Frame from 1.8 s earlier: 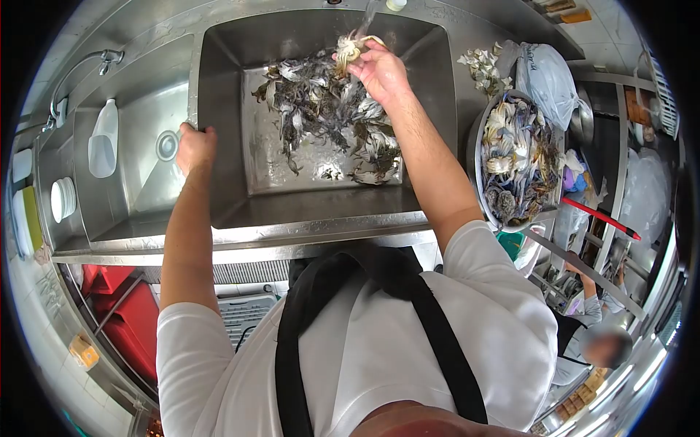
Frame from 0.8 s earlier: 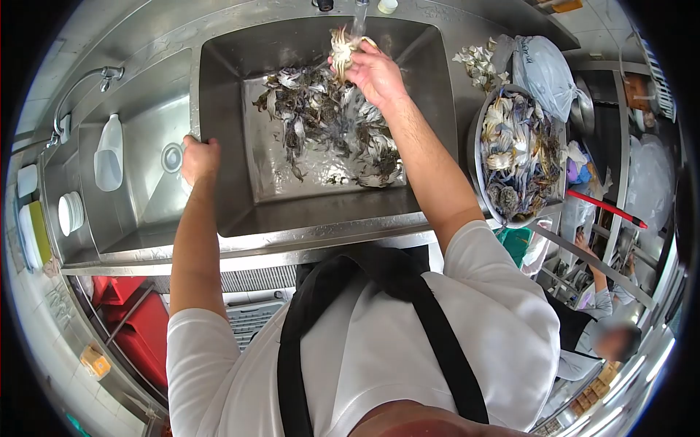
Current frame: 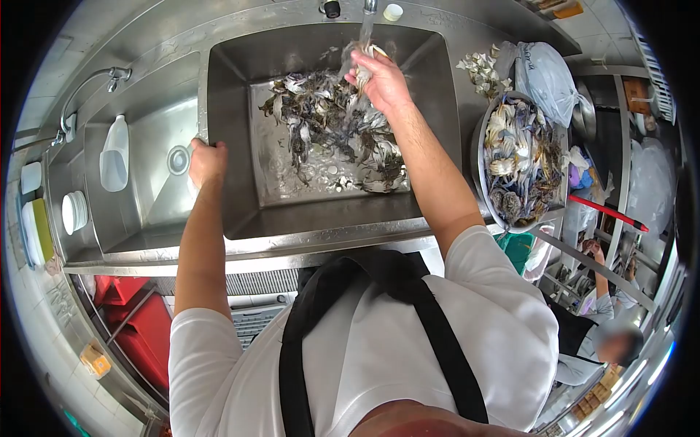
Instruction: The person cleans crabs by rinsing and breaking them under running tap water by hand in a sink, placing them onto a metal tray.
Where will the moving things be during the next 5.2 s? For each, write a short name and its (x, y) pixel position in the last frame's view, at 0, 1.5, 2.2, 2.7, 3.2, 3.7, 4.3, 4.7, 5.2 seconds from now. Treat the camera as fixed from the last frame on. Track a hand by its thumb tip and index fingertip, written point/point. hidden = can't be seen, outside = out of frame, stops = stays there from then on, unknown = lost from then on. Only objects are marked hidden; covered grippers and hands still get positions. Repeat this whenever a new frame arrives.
olive-brown and cream crab piece: (364, 63) (361, 65) (343, 44) (356, 70) (406, 65) hidden hidden hidden hidden
right hand: (356, 58)/(354, 51) (364, 49)/(356, 51) (363, 11)/(322, 21) (343, 41)/(347, 57) (414, 79)/(417, 70) (515, 101)/(535, 88) (360, 140)/(369, 136) (368, 129)/(367, 131) (324, 119)/(318, 110)

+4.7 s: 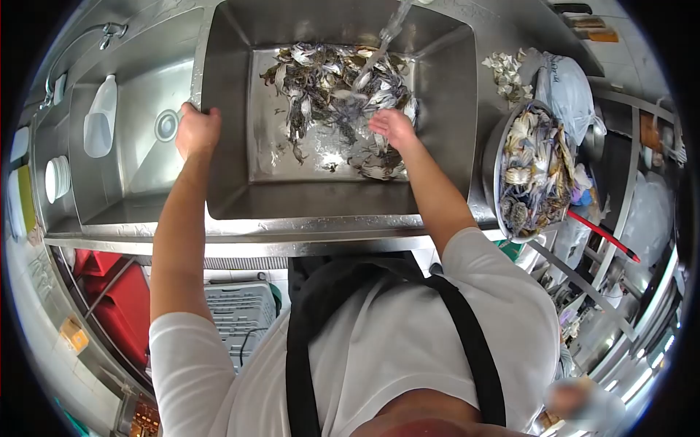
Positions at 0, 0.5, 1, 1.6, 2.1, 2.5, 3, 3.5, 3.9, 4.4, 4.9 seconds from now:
white crab piece with bluish legs: hidden (331, 74) (362, 85) (370, 88) (394, 104) (399, 107) (401, 113) (398, 113) (391, 113) (399, 120) (430, 117)
left hand: (212, 110)/(193, 113) (212, 109)/(194, 113) (210, 111)/(192, 113) (225, 106)/(203, 92) (382, 119)/(380, 106) (386, 116)/(388, 107) (385, 126)/(386, 116) (381, 125)/(382, 117) (373, 122)/(374, 117) (387, 125)/(387, 115) (378, 95)/(383, 93)
right hand: (378, 112)/(376, 114) (329, 95)/(325, 85) (360, 69)/(359, 68) (379, 90)/(373, 79) (393, 117)/(387, 104) (398, 122)/(392, 106) (400, 128)/(405, 116) (396, 130)/(398, 114) (391, 130)/(392, 116) (404, 127)/(404, 114) (429, 125)/(432, 114)

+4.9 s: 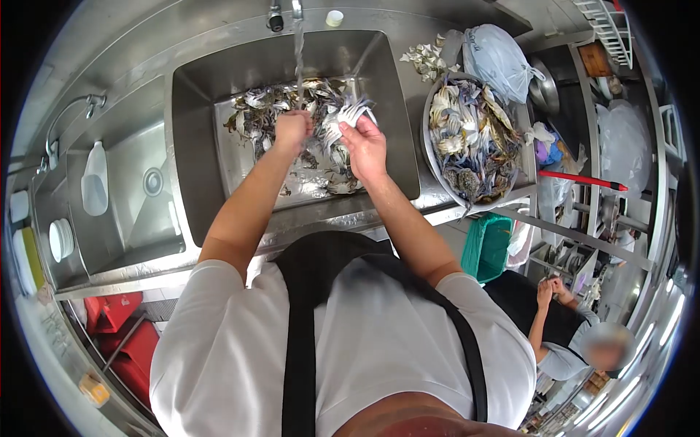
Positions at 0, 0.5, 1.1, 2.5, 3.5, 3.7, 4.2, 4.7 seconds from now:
white crab piece with bluish legs: (346, 118) (336, 127) (292, 66) (302, 51) hidden hidden hidden hidden
left hand: (309, 116)/(314, 113) (371, 44)/(369, 44) (283, 61)/(284, 62) (293, 54)/(292, 50) (303, 63)/(305, 63) (277, 111)/(279, 110) (269, 157)/(256, 158) (270, 154)/(272, 157)
right hand: (343, 124)/(344, 115) (333, 119)/(335, 112) (294, 51)/(288, 51) (303, 56)/(309, 47) (509, 100)/(513, 107) (492, 98)/(500, 96) (392, 144)/(396, 137) (335, 150)/(339, 144)

